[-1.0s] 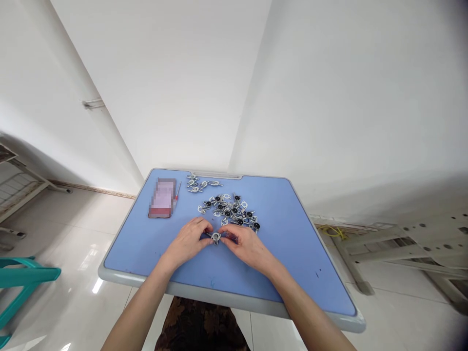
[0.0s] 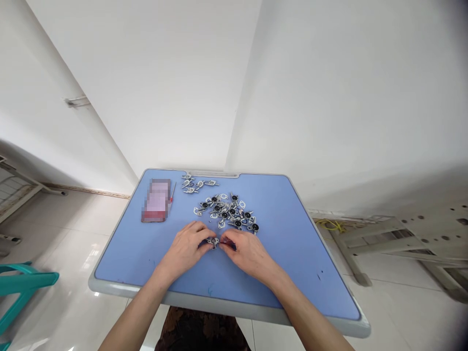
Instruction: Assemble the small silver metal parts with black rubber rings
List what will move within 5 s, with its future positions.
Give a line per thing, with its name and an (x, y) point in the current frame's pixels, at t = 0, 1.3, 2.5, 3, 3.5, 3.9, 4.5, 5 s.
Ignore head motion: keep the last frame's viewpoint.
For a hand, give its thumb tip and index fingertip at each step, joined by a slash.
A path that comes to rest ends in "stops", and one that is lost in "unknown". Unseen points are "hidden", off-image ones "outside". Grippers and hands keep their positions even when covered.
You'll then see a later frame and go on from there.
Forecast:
silver metal part with black ring: (214, 241) (215, 254) stops
left hand: (212, 243)/(217, 238) (213, 253)/(217, 254) stops
right hand: (224, 243)/(224, 247) (225, 259)/(230, 264) (213, 219)/(213, 224) (221, 225)/(215, 226) (224, 243)/(226, 248) (218, 251)/(218, 256) (218, 248)/(220, 255) (218, 246)/(221, 255)

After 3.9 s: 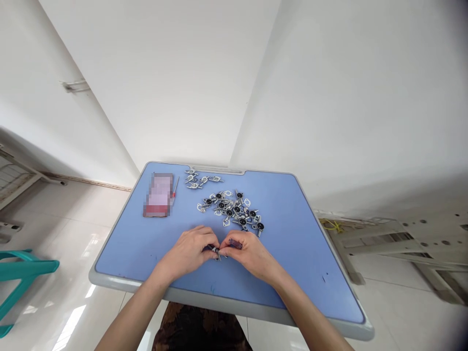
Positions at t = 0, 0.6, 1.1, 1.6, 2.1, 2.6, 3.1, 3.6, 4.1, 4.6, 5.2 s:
right hand: (222, 248)/(222, 254) (222, 245)/(224, 252) (222, 244)/(224, 253) (221, 245)/(224, 254) (220, 241)/(222, 249) (245, 284)/(245, 292) (296, 213)/(295, 219) (359, 232)/(349, 235) outside/(440, 279) (244, 203)/(239, 201) (230, 220)/(225, 221)

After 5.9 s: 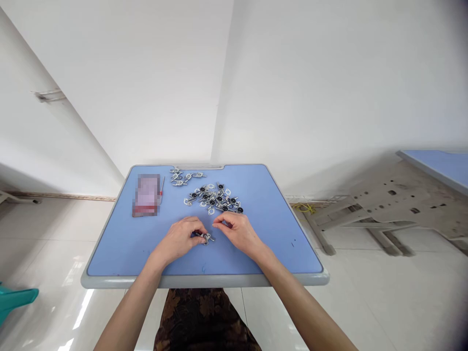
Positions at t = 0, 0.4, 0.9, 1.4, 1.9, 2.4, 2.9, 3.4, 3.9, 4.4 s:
right hand: (215, 223)/(215, 227) (213, 232)/(208, 234) (213, 234)/(208, 238) (215, 233)/(208, 239) (216, 233)/(209, 238) (214, 233)/(209, 237) (213, 234)/(210, 237) (212, 233)/(207, 237) (218, 235)/(208, 237) (221, 231)/(212, 229)

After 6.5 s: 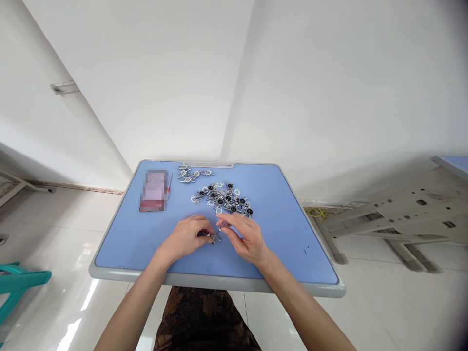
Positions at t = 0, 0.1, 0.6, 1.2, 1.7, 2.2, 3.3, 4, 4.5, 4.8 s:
silver metal part with black ring: (213, 236) (214, 236) (213, 236) (213, 236) (213, 236) (213, 235) (208, 224) (208, 228) (212, 230) (213, 229)
left hand: (212, 238)/(215, 237) (212, 238)/(215, 236) (212, 238)/(215, 237) (213, 238)/(215, 237) (212, 238)/(215, 237) (212, 238)/(215, 236) (209, 229)/(208, 224) (202, 229)/(220, 216) (215, 237)/(216, 225) (214, 233)/(214, 229)
right hand: (224, 227)/(215, 215) (227, 227)/(216, 216) (226, 225)/(216, 215) (221, 228)/(215, 220) (227, 226)/(216, 212) (224, 227)/(215, 218) (245, 214)/(241, 216) (243, 214)/(239, 216) (229, 220)/(228, 223) (222, 225)/(219, 229)

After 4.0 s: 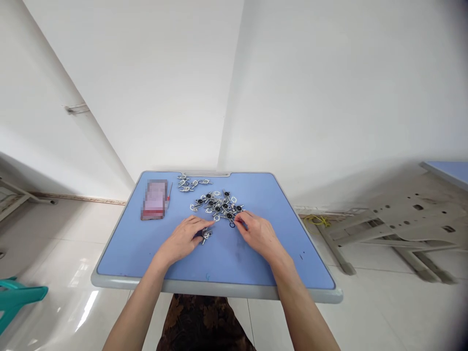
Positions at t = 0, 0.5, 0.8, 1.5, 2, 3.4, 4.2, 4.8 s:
left hand: (200, 236)/(217, 222) (213, 243)/(214, 232) (212, 240)/(212, 236) stops
right hand: (239, 220)/(235, 223) (225, 226)/(225, 229) (219, 231)/(217, 235) (220, 242)/(217, 247) (223, 246)/(220, 253) (224, 248)/(220, 254) (224, 248)/(219, 251) (220, 246)/(217, 249)

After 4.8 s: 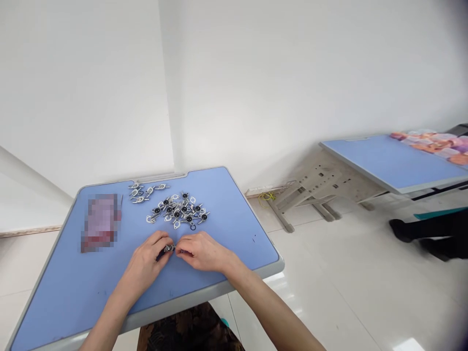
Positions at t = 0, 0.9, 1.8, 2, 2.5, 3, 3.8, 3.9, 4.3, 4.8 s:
small clear-handled screwdriver: hidden hidden hidden hidden (178, 232) (174, 233) (166, 234) (165, 234) (168, 231) (197, 299)
right hand: (182, 252)/(179, 256) (175, 237)/(172, 240) (181, 235)/(177, 236) (185, 223)/(179, 229) (182, 222)/(179, 221) (176, 229)/(171, 225) (168, 233)/(153, 224) (170, 230)/(154, 219) (171, 229)/(159, 226) (167, 270)/(168, 272)

